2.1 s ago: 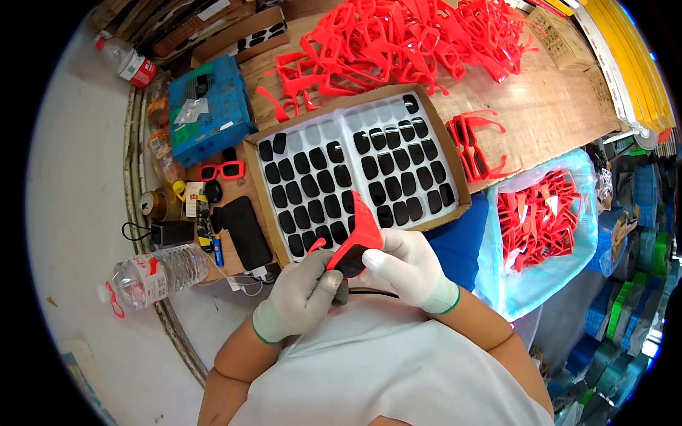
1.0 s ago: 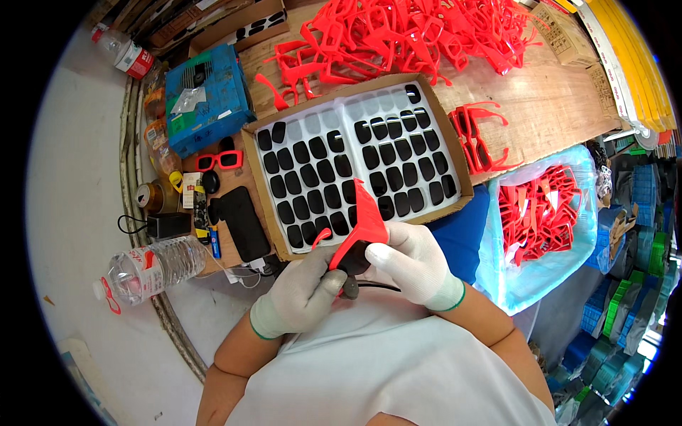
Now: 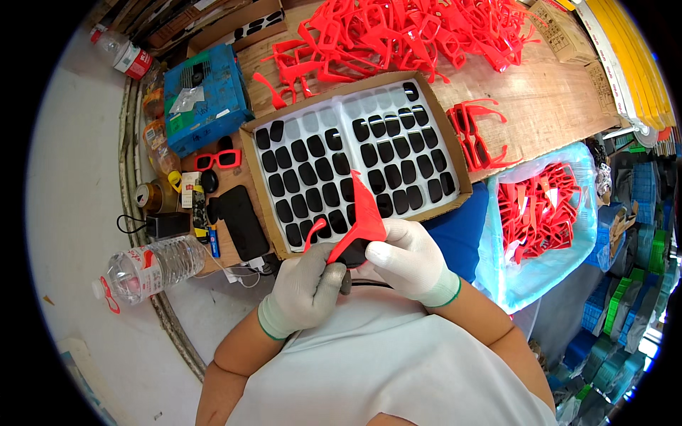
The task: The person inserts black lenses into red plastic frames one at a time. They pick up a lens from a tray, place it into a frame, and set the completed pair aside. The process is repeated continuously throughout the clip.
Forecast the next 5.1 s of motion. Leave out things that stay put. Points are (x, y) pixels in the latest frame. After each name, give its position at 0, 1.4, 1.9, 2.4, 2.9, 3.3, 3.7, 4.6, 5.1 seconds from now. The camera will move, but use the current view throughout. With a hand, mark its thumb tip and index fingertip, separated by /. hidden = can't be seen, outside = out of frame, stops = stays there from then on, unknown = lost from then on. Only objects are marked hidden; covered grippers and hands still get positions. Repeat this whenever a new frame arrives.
red sunglasses frame: (353, 236) (354, 238) (362, 236) (361, 240) (355, 240) (357, 243) (351, 228) (370, 180) (384, 194)
black lens: (354, 252) (355, 246) (362, 247) (361, 251) (356, 250) (358, 252) (352, 240) (391, 201) (392, 225)
black lens: (276, 130) (276, 130) (276, 130) (276, 130) (276, 130) (276, 130) (276, 130) (271, 131) (295, 193)
left hand: (340, 264)/(345, 253) (343, 261)/(346, 261) (345, 263)/(348, 267) (345, 265)/(351, 262) (344, 269)/(339, 250) (349, 266)/(344, 252) (344, 255)/(343, 236) (281, 131)/(265, 133) (309, 189)/(300, 183)
right hand: (371, 245)/(345, 242) (372, 235)/(349, 237) (379, 242)/(354, 240) (384, 245)/(357, 242) (366, 254)/(352, 251) (362, 255)/(369, 261) (360, 249)/(353, 250) (407, 201)/(392, 216) (396, 232)/(376, 193)

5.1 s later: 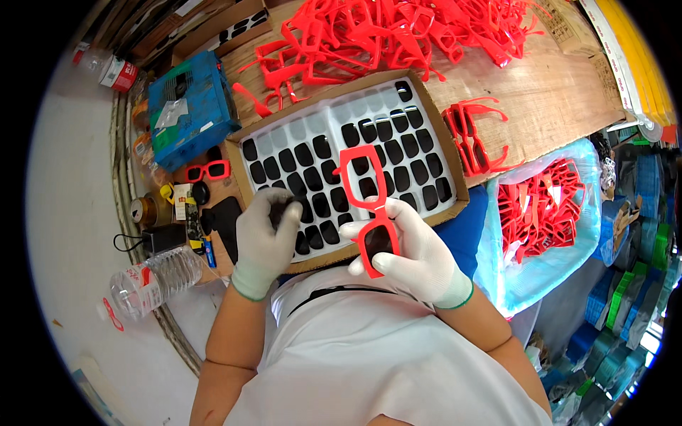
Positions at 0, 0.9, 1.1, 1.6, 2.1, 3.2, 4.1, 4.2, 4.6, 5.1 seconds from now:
red sunglasses frame: (371, 213) (325, 253) (326, 248) (328, 245) (333, 232) (325, 246) (313, 272) (317, 266) (329, 246) (322, 244)
black lens: (378, 246) (356, 296) (357, 295) (362, 293) hidden hidden hidden hidden hidden hidden
black lens: (279, 212) (317, 281) (320, 274) (323, 268) (326, 254) (319, 275) (314, 302) (316, 298) (320, 269) (316, 269)
left hand: (295, 205)/(286, 198) (320, 274)/(331, 251) (321, 266)/(326, 252) (321, 257)/(328, 245) (329, 242)/(326, 237) (326, 259)/(331, 255) (312, 301)/(325, 292) (314, 298)/(326, 283) (325, 261)/(325, 250) (313, 260)/(315, 255)
right hand: (382, 255)/(363, 211) (348, 278)/(334, 273) (350, 272)/(341, 272) (350, 263)/(342, 271) (350, 255)/(341, 241) (350, 274)/(341, 273) (335, 297)/(326, 294) (340, 295)/(335, 292) (337, 273)/(347, 278) (333, 276)/(343, 274)

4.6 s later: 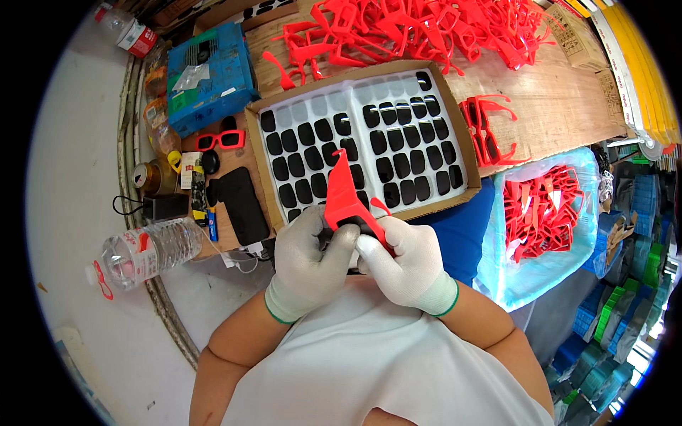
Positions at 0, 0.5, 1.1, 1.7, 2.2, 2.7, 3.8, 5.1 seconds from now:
red sunglasses frame: (353, 213) (346, 211) (368, 244) (369, 211) (369, 263) (370, 232) (488, 135) (488, 132)
black lens: hidden hidden hidden (368, 220) (380, 243) (392, 268) hidden hidden
black lens: (355, 225) (350, 223) hidden hidden hidden (344, 217) (479, 120) hidden
red sunglasses frame: (290, 72) (290, 72) (290, 72) (290, 72) (290, 72) (290, 72) (292, 58) (341, 182)
left hand: (349, 228)/(348, 218) (337, 225)/(338, 222) (348, 267)/(345, 255) (352, 236)/(355, 216) (355, 269)/(362, 249) (366, 235)/(371, 220) (291, 83)/(278, 80) (338, 227)/(337, 209)
right hand: (359, 241)/(368, 249) (355, 244)/(364, 244) (380, 247)/(391, 219) (371, 233)/(369, 227) (378, 271)/(386, 262) (389, 283)/(367, 224) (472, 140)/(486, 135) (426, 93)/(426, 92)

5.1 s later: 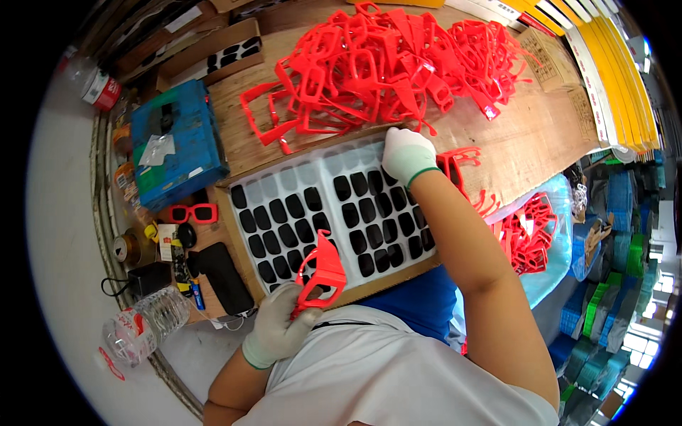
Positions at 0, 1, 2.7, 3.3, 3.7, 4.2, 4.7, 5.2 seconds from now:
red sunglasses frame: (318, 279) (350, 298) (393, 307) (399, 313) (399, 321) (392, 322) stops
black lens: (393, 133) (370, 295) (390, 299) (393, 315) (395, 319) (389, 320) (385, 321) (383, 319)
left hand: (319, 314)/(316, 294) (333, 295)/(337, 279) (368, 305)/(374, 292) (372, 320)/(376, 312) (372, 322)/(380, 316) (368, 326)/(375, 312) (364, 324)/(366, 313) (364, 321)/(362, 313)
right hand: (395, 152)/(395, 147) (378, 286)/(376, 279) (397, 290)/(395, 271) (402, 305)/(383, 302) (400, 306)/(382, 303) (393, 305)/(381, 307) (394, 313)/(378, 310) (391, 308)/(380, 312)

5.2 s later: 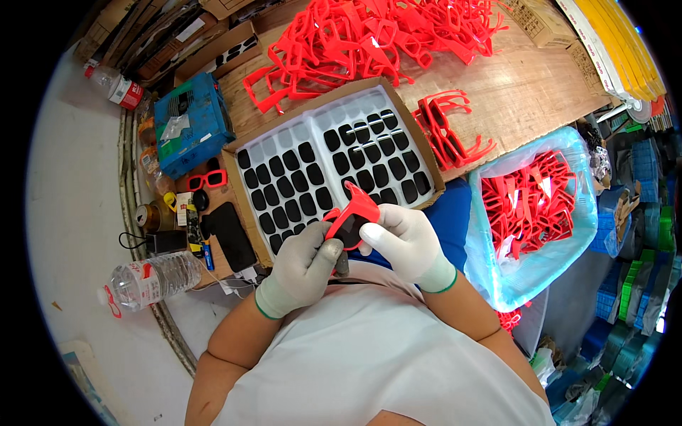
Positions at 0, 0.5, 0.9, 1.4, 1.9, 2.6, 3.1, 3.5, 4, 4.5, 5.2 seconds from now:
red sunglasses frame: (350, 224) (348, 219) (351, 226) (349, 223) (346, 217) (359, 196) (389, 200) (356, 198) (341, 216) (340, 220) (342, 206)
black lens: (351, 231) (350, 226) (354, 228) (351, 232) (349, 226) (366, 228) (390, 237) (377, 245) (361, 256) (362, 260) hidden
black lens: (243, 159) (243, 159) (243, 159) (243, 159) (243, 159) (241, 159) (271, 169) (343, 201) (343, 222) (340, 227) (340, 215)
left hand: (338, 242)/(343, 242) (340, 241)/(340, 232) (338, 243)/(348, 245) (340, 247)/(339, 239) (343, 242)/(335, 236) (243, 160)/(239, 157) (275, 178)/(268, 182) (331, 204)/(333, 205) (330, 217)/(331, 214) (329, 220)/(338, 217) (334, 211)/(335, 206)
right hand: (364, 228)/(358, 236) (363, 221)/(351, 226) (373, 220)/(355, 222) (363, 231)/(355, 232) (356, 232)/(362, 220) (374, 243)/(351, 196) (387, 235)/(378, 190) (354, 227)/(350, 209) (356, 238)/(339, 236) (355, 239)/(338, 239) (356, 227)/(349, 231)

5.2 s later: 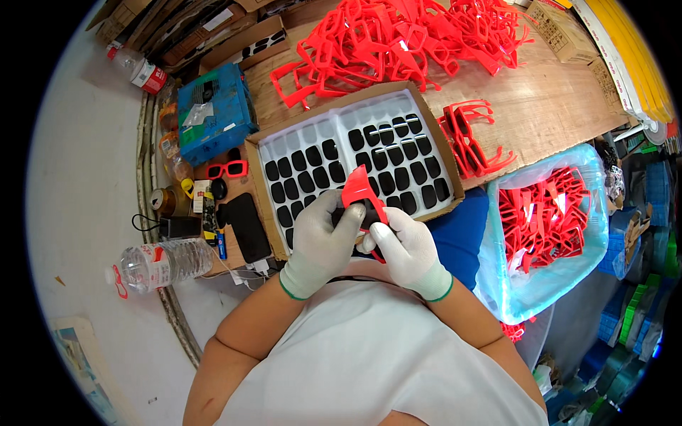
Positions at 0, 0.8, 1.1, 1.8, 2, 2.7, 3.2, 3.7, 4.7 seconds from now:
red sunglasses frame: (364, 206) (355, 218) (344, 226) (354, 216) (355, 208) (360, 182) (489, 115) (476, 144) (480, 143)
black lens: (365, 214) (358, 230) (345, 235) (352, 223) (353, 219) (364, 180) (483, 104) (471, 127) (472, 125)
red sunglasses frame: (293, 85) (293, 85) (293, 85) (293, 85) (293, 85) (293, 85) (288, 90) (258, 77) (315, 189)
black lens: (356, 140) (356, 140) (356, 140) (356, 140) (356, 140) (356, 140) (356, 140) (356, 140) (372, 183)
left hand: (356, 210)/(357, 205) (346, 230)/(357, 223) (333, 232)/(343, 227) (346, 225)/(350, 215) (349, 222)/(346, 218) (357, 200)/(352, 182) (278, 85)/(276, 86) (251, 72)/(253, 72) (311, 207)/(321, 201)
right hand: (377, 227)/(369, 231) (367, 241)/(371, 258) (358, 246)/(355, 260) (360, 236)/(360, 247) (361, 232)/(364, 244) (385, 219)/(357, 185) (485, 129)/(488, 125) (472, 141)/(474, 141) (374, 187)/(374, 179)

